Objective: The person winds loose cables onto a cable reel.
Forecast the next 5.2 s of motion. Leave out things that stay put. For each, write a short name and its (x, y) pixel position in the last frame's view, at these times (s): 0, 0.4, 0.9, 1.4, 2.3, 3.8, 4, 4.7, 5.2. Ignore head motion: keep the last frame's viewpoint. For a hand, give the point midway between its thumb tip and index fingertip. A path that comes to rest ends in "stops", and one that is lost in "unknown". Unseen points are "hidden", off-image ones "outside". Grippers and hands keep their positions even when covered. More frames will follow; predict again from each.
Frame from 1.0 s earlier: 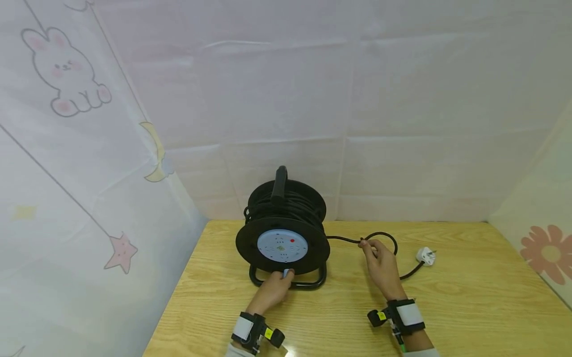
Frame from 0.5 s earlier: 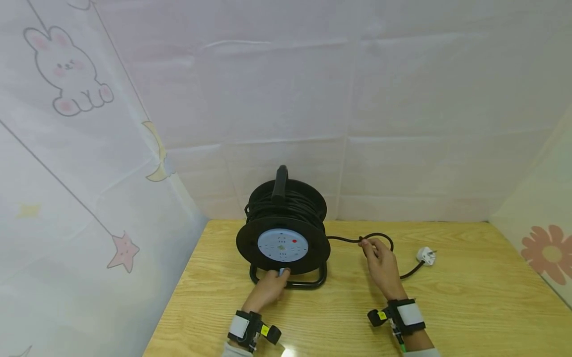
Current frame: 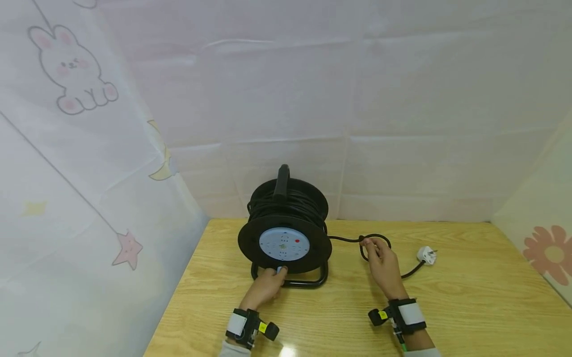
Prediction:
black cable with white plug: (382, 237) (378, 237) (377, 238) (375, 242) (372, 248) (371, 240) (364, 249) (365, 255) (368, 250)
left hand: (290, 280) (287, 278) (285, 279) (283, 277) (282, 277) (273, 274) (272, 274) (270, 273) (267, 271)
right hand: (371, 242) (371, 242) (368, 243) (366, 246) (363, 250) (371, 247) (371, 249) (369, 253) (378, 247)

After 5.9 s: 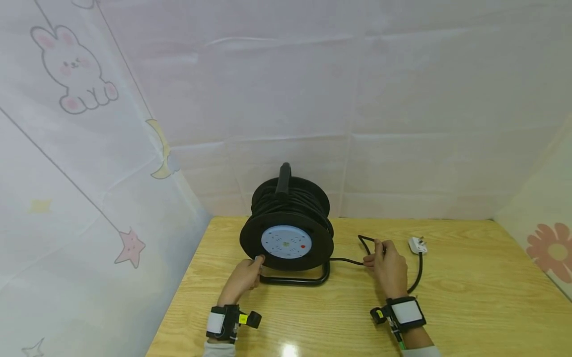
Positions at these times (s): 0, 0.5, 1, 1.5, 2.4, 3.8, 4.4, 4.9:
left hand: (267, 267) (263, 265) (258, 262) (256, 259) (252, 254) (252, 246) (255, 241) (258, 238)

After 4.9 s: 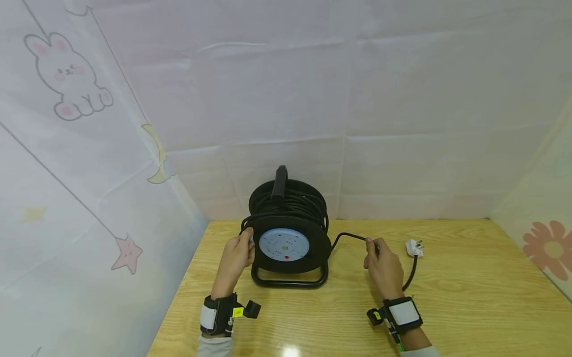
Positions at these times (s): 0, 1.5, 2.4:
black cable with white plug: (366, 240) (363, 250) (360, 256)
left hand: (256, 241) (269, 235) (279, 234)
right hand: (374, 244) (360, 251) (355, 255)

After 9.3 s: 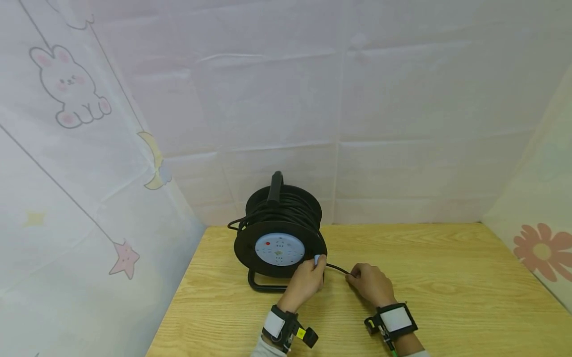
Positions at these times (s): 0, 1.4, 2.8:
left hand: (330, 269) (326, 276) (315, 282)

